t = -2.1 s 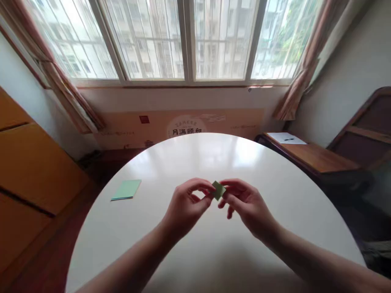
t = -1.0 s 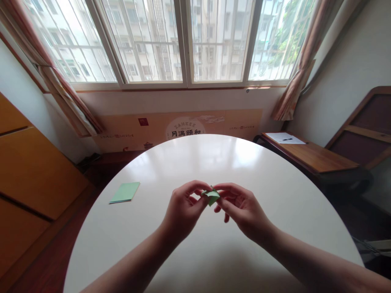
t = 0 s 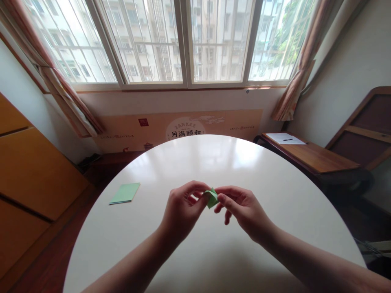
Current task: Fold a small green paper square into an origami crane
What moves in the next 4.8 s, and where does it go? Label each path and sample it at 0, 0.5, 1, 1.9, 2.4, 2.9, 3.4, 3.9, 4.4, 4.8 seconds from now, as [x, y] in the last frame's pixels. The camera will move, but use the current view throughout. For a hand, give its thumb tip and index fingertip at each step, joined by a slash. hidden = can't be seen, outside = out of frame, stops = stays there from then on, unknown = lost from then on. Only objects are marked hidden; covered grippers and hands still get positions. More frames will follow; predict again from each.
small folded green origami paper: [211, 198] [211, 199] [212, 198] [213, 199] [214, 195] [214, 195] [216, 195] [217, 196] [216, 200] [216, 205]
left hand: [211, 194]/[211, 195] [213, 195]/[211, 197] [211, 193]/[214, 195] [216, 199]/[208, 197] [211, 193]/[210, 193] [212, 194]/[209, 191] [216, 197]/[215, 197] [211, 198]/[215, 191] [207, 199]/[216, 198] [212, 203]/[216, 202]
right hand: [217, 197]/[211, 194] [215, 199]/[209, 198] [216, 196]/[209, 196] [217, 197]/[210, 195] [218, 194]/[212, 191] [216, 197]/[212, 195] [216, 198]/[214, 193] [212, 201]/[213, 193] [216, 205]/[211, 186] [214, 209]/[210, 185]

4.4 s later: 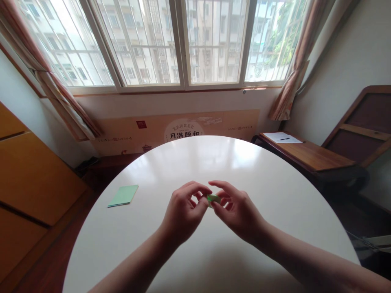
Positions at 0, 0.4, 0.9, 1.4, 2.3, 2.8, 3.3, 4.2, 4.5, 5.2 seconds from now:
left hand: [204, 199]/[212, 198] [209, 203]/[213, 201] [209, 202]/[213, 197] [206, 199]/[211, 195] [208, 194]/[209, 192] [203, 190]/[207, 188] [206, 199]/[211, 193] [211, 192]/[213, 196] [207, 189]/[208, 194] [207, 201]/[212, 197]
right hand: [213, 204]/[208, 186] [211, 208]/[207, 185] [210, 206]/[208, 183] [211, 208]/[208, 184] [213, 210]/[208, 186] [213, 208]/[214, 201] [212, 209]/[214, 202] [212, 208]/[214, 201] stops

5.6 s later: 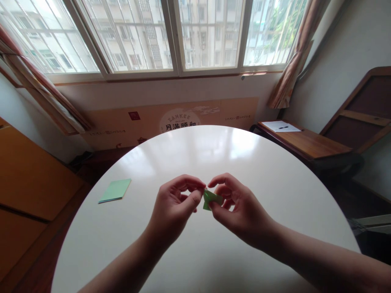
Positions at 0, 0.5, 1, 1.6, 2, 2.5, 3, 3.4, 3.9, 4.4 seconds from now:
small folded green origami paper: [211, 199] [211, 199] [211, 199] [211, 196] [211, 196] [210, 197] [210, 196] [207, 193] [208, 191] [207, 197]
left hand: [202, 191]/[206, 190] [204, 186]/[205, 187] [205, 186]/[207, 189] [202, 182]/[201, 187] [204, 186]/[204, 187] [203, 183]/[203, 190] [211, 191]/[209, 201] [207, 189]/[207, 194] [210, 193]/[210, 196] [208, 196]/[208, 201]
right hand: [210, 206]/[208, 192] [212, 209]/[208, 198] [212, 207]/[208, 196] [211, 204]/[209, 193] [211, 204]/[210, 194] [210, 206]/[207, 194] [208, 203]/[211, 188] [204, 201]/[208, 194] [205, 200]/[209, 197] [209, 194]/[208, 197]

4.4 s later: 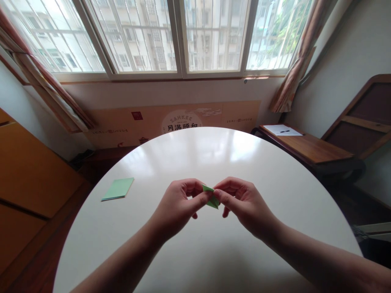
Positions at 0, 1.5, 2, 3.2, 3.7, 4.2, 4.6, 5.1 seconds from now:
small folded green origami paper: [211, 197] [208, 206] [216, 196] [219, 191] [217, 188] [218, 191] [215, 209] [212, 182]
left hand: [213, 196]/[212, 200] [212, 188]/[210, 193] [216, 193]/[217, 200] [220, 197]/[216, 210] [218, 196]/[217, 207] [224, 200]/[222, 216] [214, 192]/[212, 199] [206, 186]/[204, 193]
right hand: [214, 193]/[212, 197] [207, 204]/[209, 204] [217, 188]/[218, 198] [220, 184]/[224, 194] [218, 184]/[218, 193] [217, 185]/[219, 197] [209, 197]/[213, 209] [214, 187]/[217, 175]

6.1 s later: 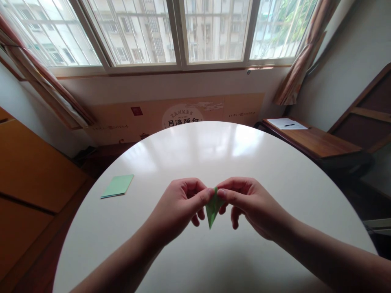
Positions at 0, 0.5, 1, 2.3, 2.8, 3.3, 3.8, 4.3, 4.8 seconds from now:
small folded green origami paper: [213, 207] [212, 209] [214, 211] [220, 212] [219, 210] [220, 208] [215, 197] [208, 194] [209, 193]
left hand: [217, 197]/[210, 207] [219, 197]/[215, 204] [220, 194]/[215, 206] [225, 207]/[220, 217] [225, 205]/[215, 216] [224, 204]/[218, 213] [216, 204]/[212, 208] [214, 196]/[208, 201] [215, 193]/[204, 201]
right hand: [218, 194]/[212, 197] [217, 195]/[214, 200] [217, 198]/[217, 201] [218, 191]/[226, 203] [220, 195]/[223, 202] [225, 197]/[227, 202] [219, 191]/[222, 198] [212, 204]/[219, 212] [210, 208]/[214, 216]

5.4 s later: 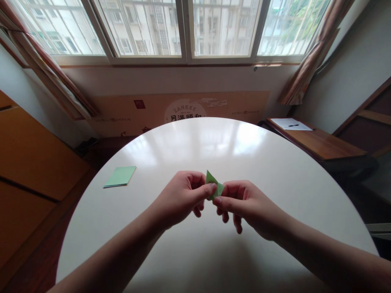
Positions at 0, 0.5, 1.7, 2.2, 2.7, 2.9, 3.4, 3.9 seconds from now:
small folded green origami paper: [214, 186] [214, 187] [221, 193] [220, 196] [219, 198] [219, 199] [222, 201] [219, 208]
left hand: [219, 188]/[214, 198] [218, 188]/[214, 197] [218, 184]/[218, 190] [217, 184]/[217, 186] [218, 185]/[217, 187] [217, 186]/[217, 188] [218, 186]/[219, 189] [218, 192]/[218, 197]
right hand: [213, 203]/[216, 210] [218, 199]/[219, 205] [221, 186]/[221, 193] [219, 188]/[218, 197] [220, 190]/[218, 198] [219, 192]/[217, 198] [218, 193]/[213, 195] [216, 198]/[210, 201]

